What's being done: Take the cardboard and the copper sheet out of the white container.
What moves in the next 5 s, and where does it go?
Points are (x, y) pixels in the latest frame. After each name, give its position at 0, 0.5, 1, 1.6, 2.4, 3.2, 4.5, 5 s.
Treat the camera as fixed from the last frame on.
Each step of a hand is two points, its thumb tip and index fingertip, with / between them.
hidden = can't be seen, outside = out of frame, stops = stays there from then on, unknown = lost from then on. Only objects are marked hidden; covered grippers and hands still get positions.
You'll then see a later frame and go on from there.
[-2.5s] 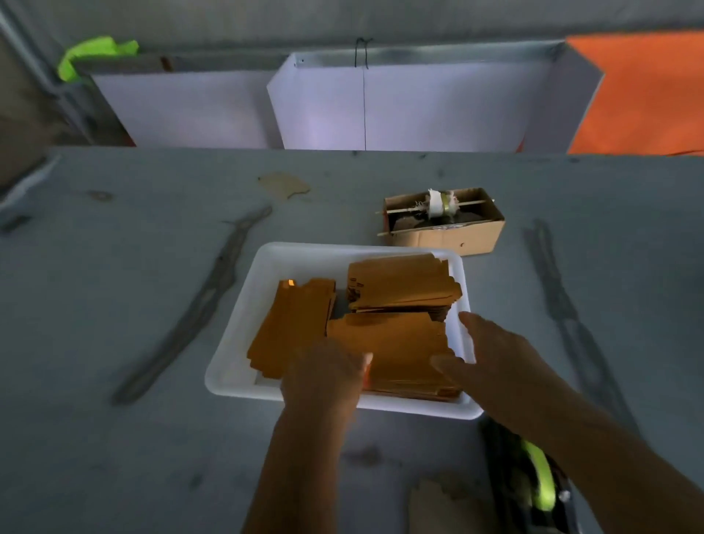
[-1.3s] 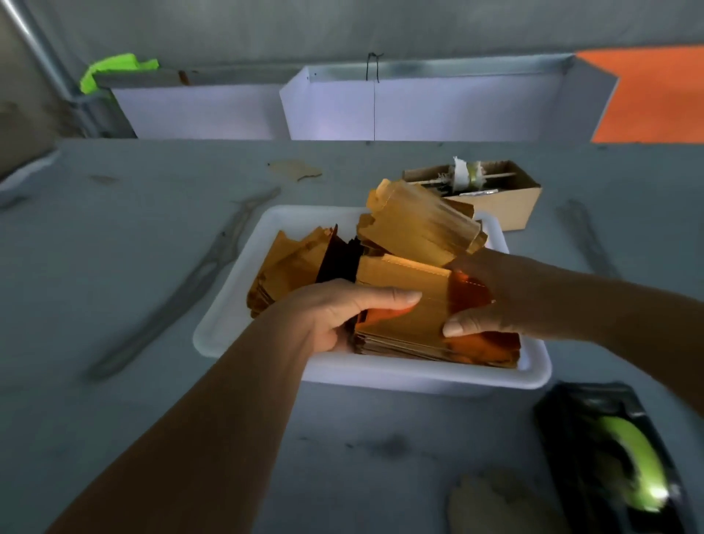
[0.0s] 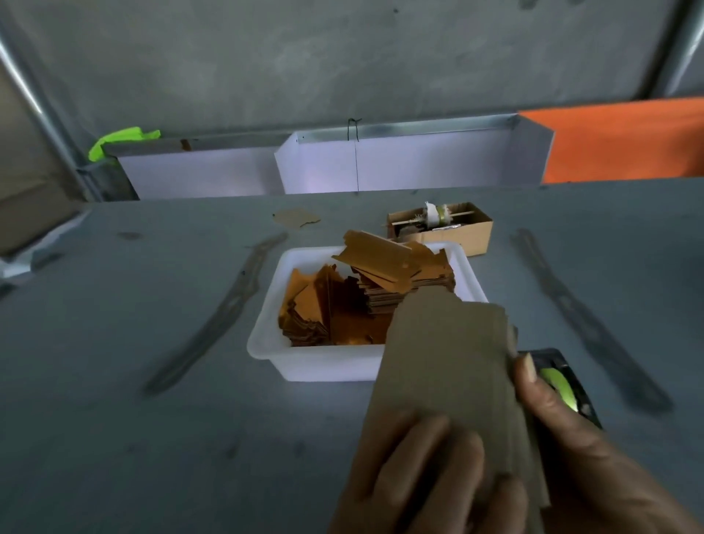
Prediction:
stack of flat cardboard blanks: hidden hidden (436, 476) (440, 475) (451, 476) outside stops
copper-faced cardboard blank: hidden hidden hidden hidden (448, 444) (461, 443) (471, 445) (477, 440)

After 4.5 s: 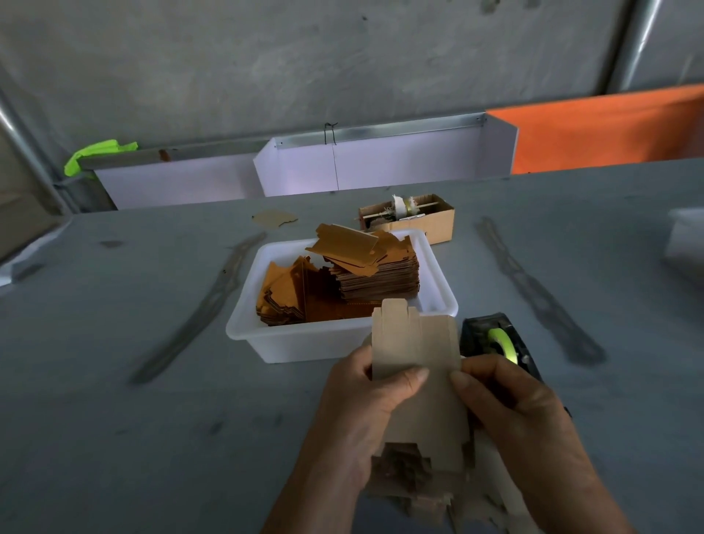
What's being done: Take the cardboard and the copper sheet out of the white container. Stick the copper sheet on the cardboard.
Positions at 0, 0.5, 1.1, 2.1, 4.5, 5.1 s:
copper-faced cardboard blank: (418, 385) (419, 377) (416, 373) (436, 391) (430, 409) (446, 386)
left hand: (430, 368)/(410, 346) (433, 356)/(427, 348) (420, 356)/(440, 363) (428, 363)/(435, 363) (419, 397)/(425, 407) (437, 377)/(442, 373)
right hand: (450, 379)/(445, 383) (453, 383)/(440, 361) (426, 393)/(426, 363) (447, 355)/(426, 369) (448, 368)/(455, 338) (501, 425)/(520, 369)

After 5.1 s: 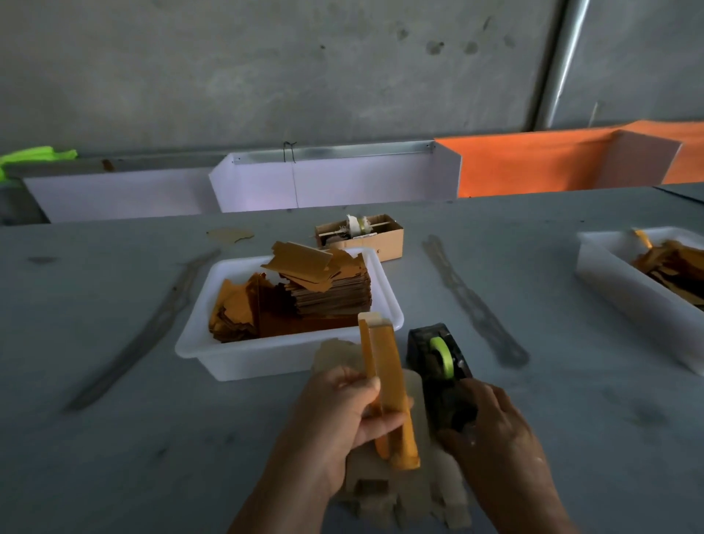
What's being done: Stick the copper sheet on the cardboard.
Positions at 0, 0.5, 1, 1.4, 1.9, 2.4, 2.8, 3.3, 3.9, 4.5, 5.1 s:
copper-faced cardboard blank: (388, 391) (408, 393) (424, 394) (456, 410) (443, 401) (471, 407) (469, 407) (462, 403) (459, 405) (448, 392) (449, 400)
left hand: (381, 383)/(385, 379) (396, 380)/(404, 380) (414, 381)/(419, 383) (448, 395)/(450, 391) (434, 392)/(438, 386) (461, 392)/(465, 394) (460, 392)/(463, 393) (464, 394)/(463, 389) (459, 390)/(470, 392) (442, 381)/(449, 386) (440, 380)/(445, 390)
right hand: (439, 425)/(455, 373) (459, 398)/(460, 406) (463, 399)/(462, 403) (463, 391)/(460, 394) (474, 406)/(472, 420) (476, 418)/(470, 426) (496, 412)/(495, 417) (467, 388)/(456, 393) (450, 390)/(458, 375) (441, 382)/(471, 376) (445, 386)/(440, 388)

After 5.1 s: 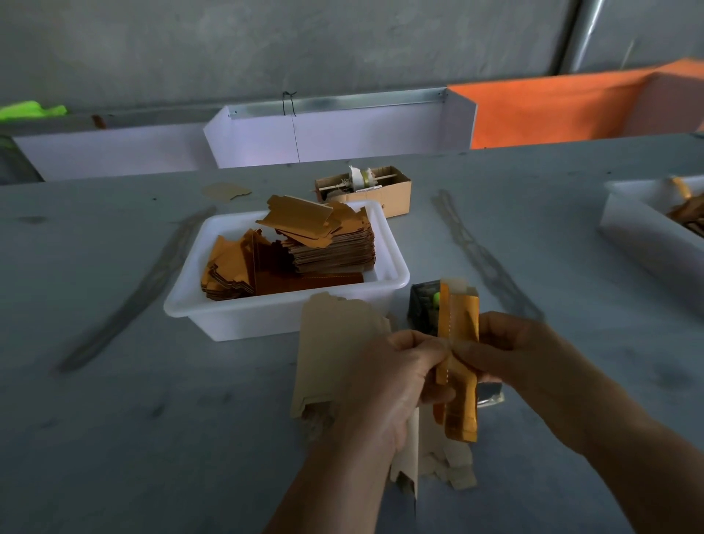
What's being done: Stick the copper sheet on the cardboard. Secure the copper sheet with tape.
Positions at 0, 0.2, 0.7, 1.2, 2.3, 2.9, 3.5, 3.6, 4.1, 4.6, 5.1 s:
copper-faced cardboard blank: (459, 361) (504, 308) (505, 327) stops
copper-faced cardboard blank: hidden hidden (342, 359) (305, 334) (378, 324) (411, 358) (429, 365) (436, 343) (446, 340) (430, 351) (428, 356)
left hand: (449, 340)/(455, 351) (462, 334)/(468, 332) (360, 346)/(308, 326) (323, 326)/(287, 314) (396, 325)/(396, 321) (416, 327)/(433, 324) (415, 329)/(411, 296) (438, 374)/(425, 321) (430, 342)/(435, 301) (420, 337)/(422, 349) (420, 345)/(418, 354)
right hand: (453, 346)/(448, 349) (499, 298)/(491, 269) (510, 320)/(515, 312) (458, 332)/(449, 321) (387, 357)/(397, 326) (422, 337)/(412, 319) (418, 333)/(409, 325) (414, 336)/(407, 338) (434, 320)/(421, 340) (502, 337)/(505, 349) (473, 360)/(471, 361)

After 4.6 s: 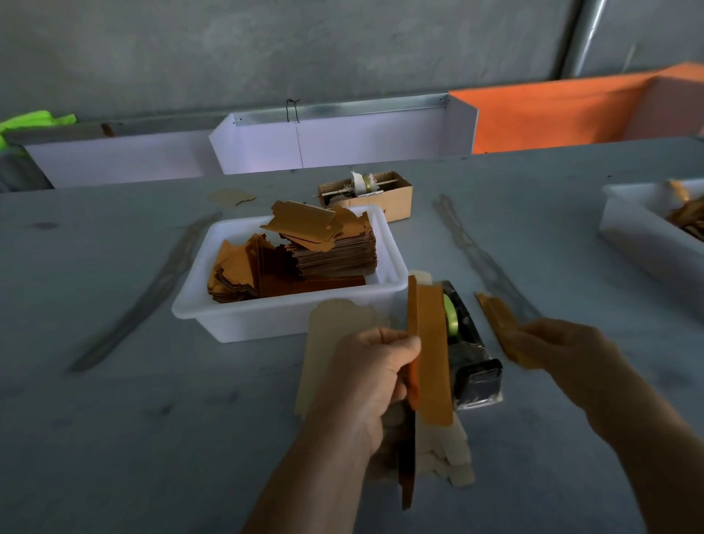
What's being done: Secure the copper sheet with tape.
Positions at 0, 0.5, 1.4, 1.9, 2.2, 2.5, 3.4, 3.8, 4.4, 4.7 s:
copper-faced cardboard blank: (429, 350) (427, 356) (427, 362) (426, 360) (428, 361) (425, 362) (421, 363) (421, 363) (430, 352) (516, 314)
left hand: (419, 337)/(421, 349) (420, 345)/(417, 354) (418, 350)/(416, 357) (417, 351)/(415, 356) (418, 353)/(416, 359) (418, 354)/(418, 352) (421, 358)/(427, 357) (416, 354)/(425, 359) (413, 344)/(424, 342) (349, 314)/(356, 304)
right hand: (500, 337)/(503, 349) (472, 361)/(470, 362) (481, 361)/(480, 366) (478, 375)/(477, 385) (497, 379)/(494, 389) (466, 363)/(460, 362) (413, 348)/(427, 332) (418, 345)/(430, 330) (428, 337)/(424, 324) (517, 300)/(519, 282)

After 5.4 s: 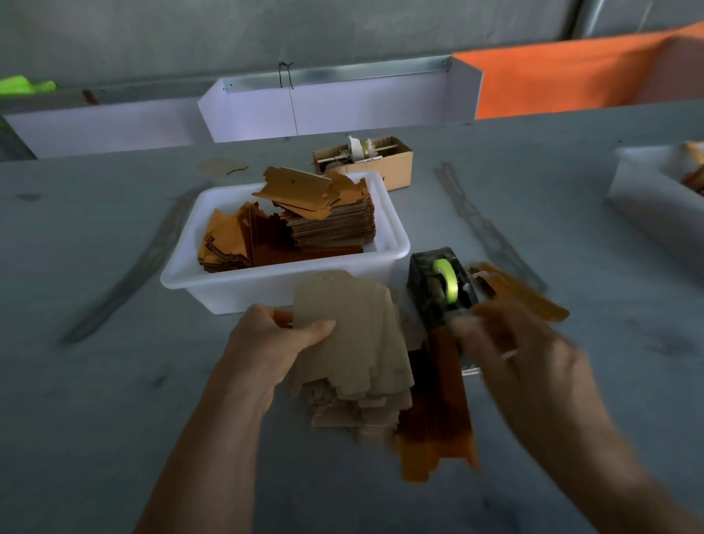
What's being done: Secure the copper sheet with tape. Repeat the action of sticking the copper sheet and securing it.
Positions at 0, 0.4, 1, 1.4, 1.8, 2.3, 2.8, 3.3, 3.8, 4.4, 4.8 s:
stack of flat cardboard blanks: (354, 352) (355, 350) (329, 353) stops
copper-faced cardboard blank: (437, 405) (436, 416) (393, 304) (392, 334) (387, 333) (380, 315) (396, 339) (414, 338) (430, 307) (415, 335) (405, 334)
left hand: (335, 318)/(298, 316) (334, 314)/(295, 303) (410, 294)/(418, 306) (407, 315)/(399, 300) (403, 311)/(388, 293) (401, 316)/(410, 317) (398, 316)/(410, 312) (402, 309)/(401, 300) (429, 373)/(418, 292) (410, 320)/(409, 321) (401, 331)/(397, 326)
right hand: (456, 319)/(461, 321) (437, 397)/(467, 379) (382, 353)/(391, 329) (421, 348)/(418, 332) (408, 340)/(416, 338) (367, 354)/(389, 322) (406, 324)/(420, 302) (413, 313)/(401, 311) (423, 302)/(399, 315) (441, 286)/(423, 302) (478, 320)/(480, 327)

